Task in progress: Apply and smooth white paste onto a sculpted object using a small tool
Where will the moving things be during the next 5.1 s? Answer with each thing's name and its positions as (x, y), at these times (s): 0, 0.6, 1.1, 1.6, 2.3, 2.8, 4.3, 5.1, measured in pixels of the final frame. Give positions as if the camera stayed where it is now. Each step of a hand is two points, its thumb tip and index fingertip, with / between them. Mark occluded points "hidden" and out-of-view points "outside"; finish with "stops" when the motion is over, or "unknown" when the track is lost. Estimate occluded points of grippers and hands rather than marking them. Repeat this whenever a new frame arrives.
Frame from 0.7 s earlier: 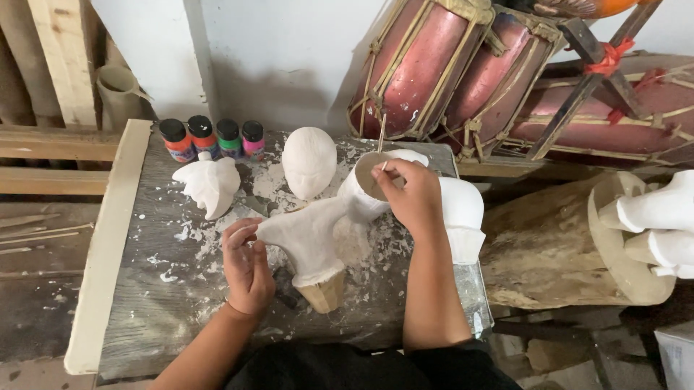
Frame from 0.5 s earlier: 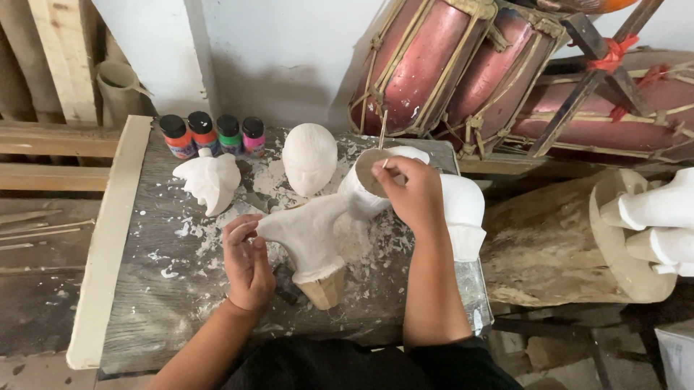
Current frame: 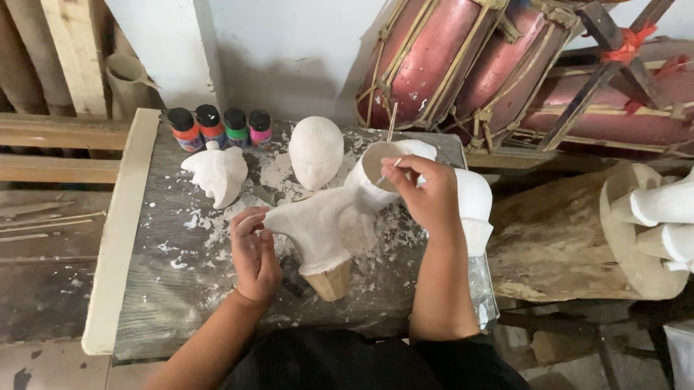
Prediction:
thin white paste applicator stick: (391, 169) (440, 153) (383, 185) (395, 183) (374, 196) (380, 198) (385, 193) (374, 196)
right hand: (380, 166)/(383, 168) (482, 146)/(472, 149) (420, 172)/(415, 170) (423, 173)/(420, 170) (401, 187)/(395, 185) (406, 190)/(400, 187) (405, 190)/(400, 185) (389, 192)/(386, 184)

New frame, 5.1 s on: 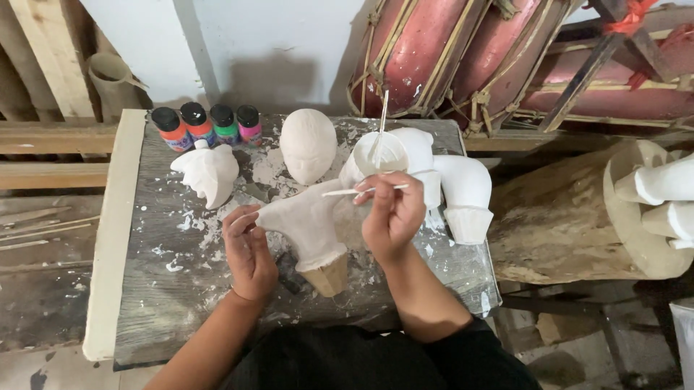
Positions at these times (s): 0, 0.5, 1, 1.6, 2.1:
thin white paste applicator stick: (365, 191) (390, 176) (375, 192) (350, 203) (366, 187)
right hand: (381, 186)/(378, 177) (415, 171)/(413, 158) (404, 186)/(397, 170) (368, 204)/(364, 191) (391, 168)/(390, 167)

